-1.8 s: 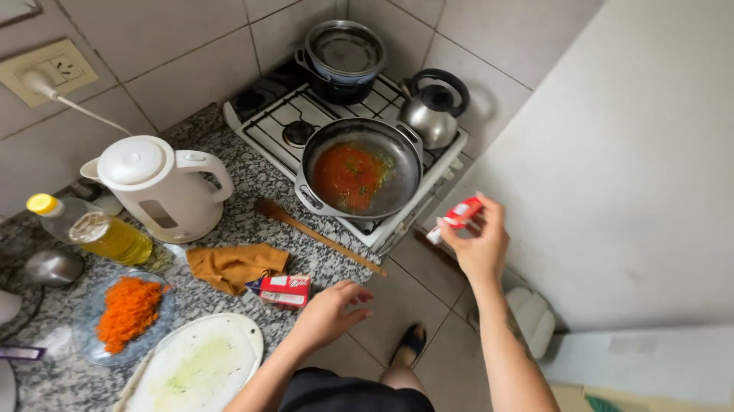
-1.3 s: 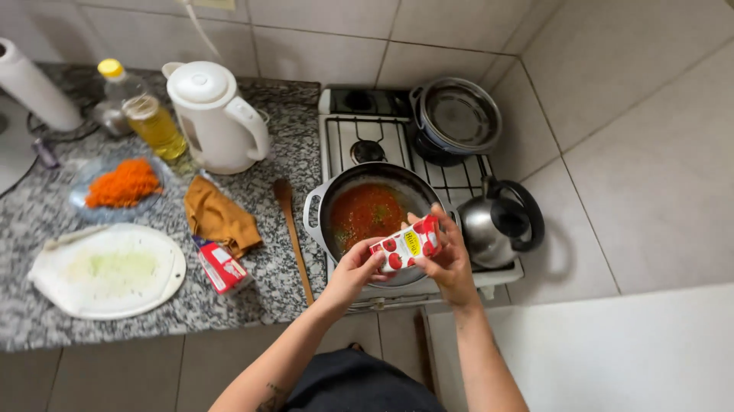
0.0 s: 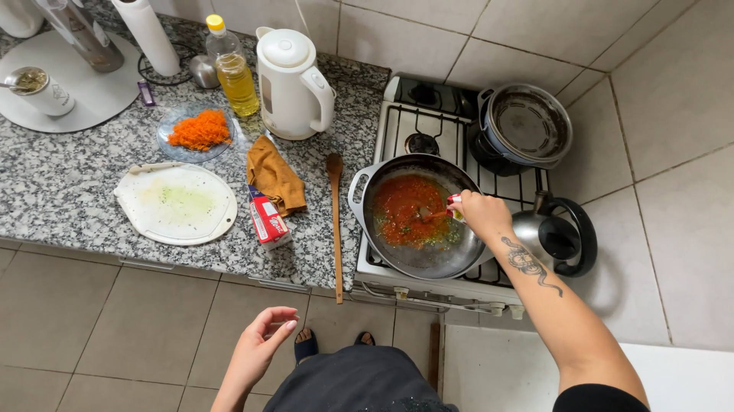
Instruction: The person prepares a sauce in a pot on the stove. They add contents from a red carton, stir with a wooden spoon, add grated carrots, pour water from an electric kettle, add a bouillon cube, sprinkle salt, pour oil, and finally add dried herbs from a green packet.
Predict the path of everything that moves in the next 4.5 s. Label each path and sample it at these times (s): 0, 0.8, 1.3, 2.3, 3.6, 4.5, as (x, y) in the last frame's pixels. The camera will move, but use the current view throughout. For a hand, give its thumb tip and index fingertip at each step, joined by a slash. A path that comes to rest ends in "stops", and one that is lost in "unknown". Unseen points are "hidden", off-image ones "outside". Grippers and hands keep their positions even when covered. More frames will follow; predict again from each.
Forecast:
small carton with tomato pictures: (458, 207) (467, 213) (471, 215) (476, 198) (459, 197) (460, 200)
left hand: (293, 322)/(296, 315) (300, 320)/(304, 314) (312, 315)/(315, 309) (447, 204)/(457, 190) (451, 184)/(450, 188) (456, 193)/(454, 192)
right hand: (448, 209)/(471, 209) (459, 213)/(480, 215) (463, 217)/(486, 218) (482, 215)/(492, 188) (458, 209)/(461, 190) (464, 216)/(466, 208)

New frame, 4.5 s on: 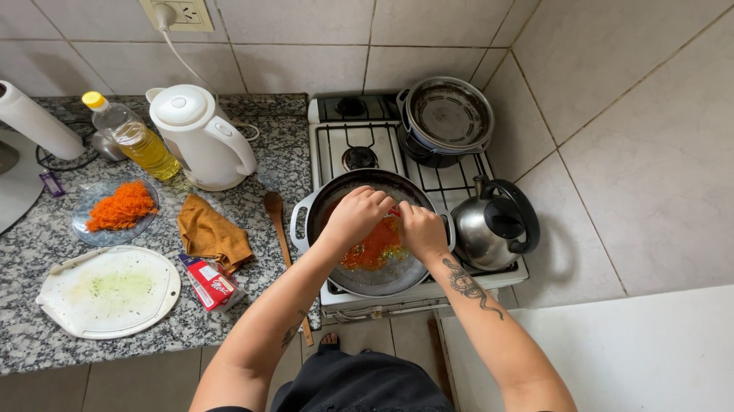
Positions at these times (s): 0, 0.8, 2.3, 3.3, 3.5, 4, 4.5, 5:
small carton with tomato pictures: (395, 211) (395, 208) (400, 205) (405, 206) (412, 207) (420, 225) (442, 248) (388, 238)
left hand: (387, 207)/(384, 206) (377, 205)/(381, 196) (388, 205)/(386, 194) (379, 196)/(384, 194) (384, 199)/(387, 197) (390, 215)/(400, 202) (315, 266)/(304, 241) (352, 301)/(338, 279)
right hand: (406, 224)/(405, 215) (412, 214)/(404, 208) (411, 209)/(408, 209) (408, 205)/(412, 206) (413, 208)/(418, 208) (430, 238)/(431, 224) (461, 264)/(461, 254) (387, 269)/(374, 263)

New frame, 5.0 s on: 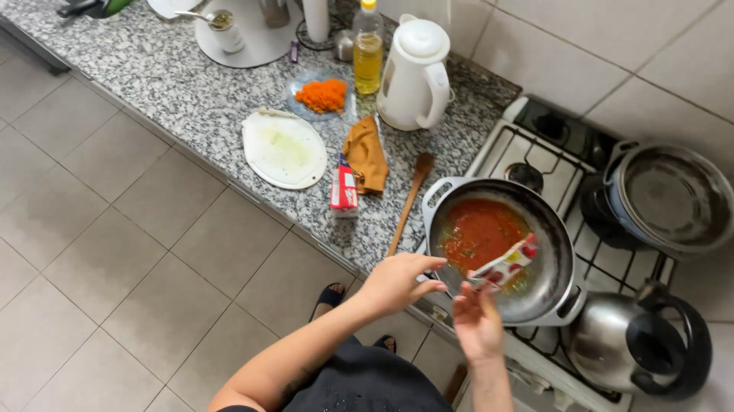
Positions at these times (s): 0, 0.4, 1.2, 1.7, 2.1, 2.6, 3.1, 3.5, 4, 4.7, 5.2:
small carton with tomato pictures: (505, 264) (398, 191) (396, 156) stops
long wooden spoon: (405, 213) (405, 213) (405, 213) (405, 213) (396, 208) (523, 296) (494, 327) (494, 298) (505, 294) (520, 336) (501, 335)
left hand: (446, 288)/(444, 261) (331, 181)/(331, 165) (328, 179)/(340, 166) (314, 177)/(324, 166) (311, 147)/(320, 139) (333, 156)/(344, 148) (338, 163)/(349, 158) (341, 167)/(352, 164) (342, 170)/(353, 168) (341, 175)/(351, 174) (344, 178)/(355, 177)
right hand: (485, 289)/(476, 275) (392, 207)/(391, 214) (366, 221)/(380, 214) (357, 195)/(374, 189) (381, 226)/(390, 224) (517, 311)/(527, 301) (492, 331)/(491, 309) (490, 302)/(493, 282) (502, 297)/(504, 281) (514, 342)/(518, 321) (497, 342)/(498, 320)

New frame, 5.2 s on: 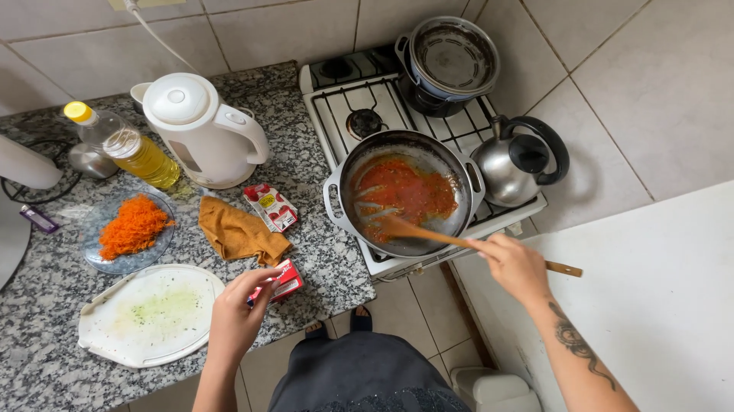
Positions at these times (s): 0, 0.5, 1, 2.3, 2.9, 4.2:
long wooden spoon: (478, 246) (468, 243) (509, 258) (498, 271) (473, 258) (449, 237)
left hand: (273, 285)/(280, 273) (274, 285)/(282, 274) (267, 286)/(273, 276) (254, 302)/(258, 289) (262, 296)/(265, 283) (258, 301)/(262, 290)
right hand: (482, 254)/(469, 241) (472, 249)/(460, 235) (511, 261)/(500, 246) (497, 270)/(484, 260) (477, 260)/(464, 249) (449, 241)/(443, 229)

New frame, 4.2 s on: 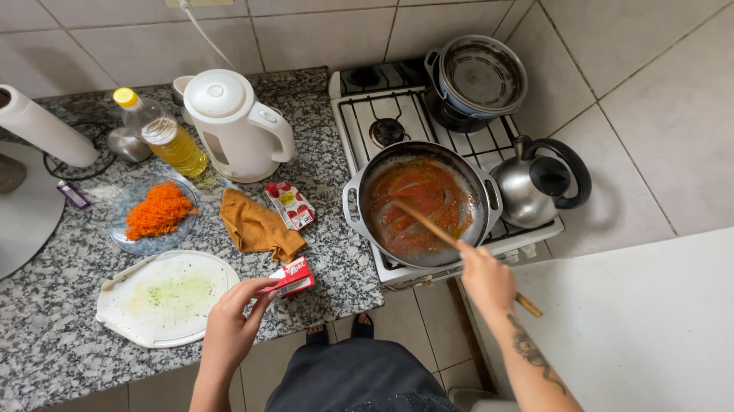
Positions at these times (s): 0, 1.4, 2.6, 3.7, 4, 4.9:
white cutlery drawer: hidden hidden hidden (286, 337) (291, 373) outside
left hand: (273, 295)/(277, 285) (266, 292)/(259, 297) (262, 300)/(253, 291) (256, 381)/(252, 363) outside/(238, 381) outside
right hand: (464, 256)/(458, 243) (299, 290)/(277, 273) (303, 292)/(305, 258) (320, 343)/(322, 333) (322, 406)/(330, 394) outside/(250, 382)

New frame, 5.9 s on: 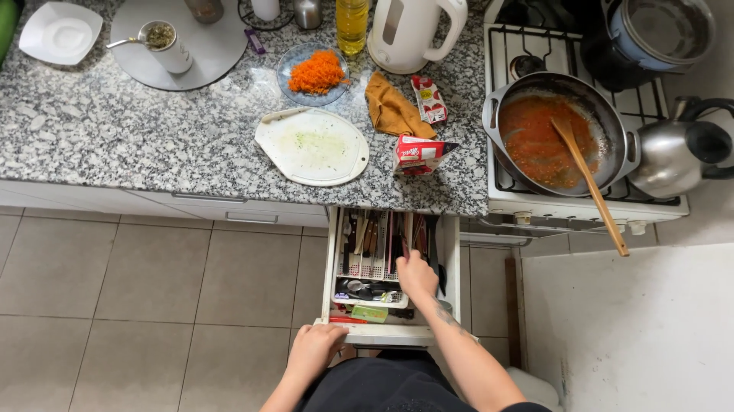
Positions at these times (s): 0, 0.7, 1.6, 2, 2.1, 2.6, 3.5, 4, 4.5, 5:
red carton with blue corner: (421, 156) (421, 156) (427, 153) (430, 155) (430, 151) (431, 154) (413, 176) (419, 175) (418, 170) (507, 196)
white cutlery drawer: (390, 284) (406, 234) (397, 213) stops
knife with dark red handle: (405, 243) (494, 194) (461, 159) (462, 157) (462, 149) (466, 152) (459, 140) stops
left hand: (342, 342)/(345, 333) (386, 228)/(380, 219) (449, 150)/(443, 149) (448, 150)/(444, 149) (449, 151)/(444, 149) (449, 152)/(447, 146) (411, 134)/(413, 139) (410, 139)/(405, 146) (386, 120)/(393, 126) (395, 165)/(396, 152)
right hand: (406, 259)/(409, 268) (499, 232)/(501, 214) (462, 195)/(462, 167) (466, 193)/(459, 169) (464, 191)/(457, 167) (466, 182)/(460, 163) (407, 189)/(429, 163) (419, 192)/(427, 157) (417, 188)/(427, 153) (525, 200)/(530, 157)

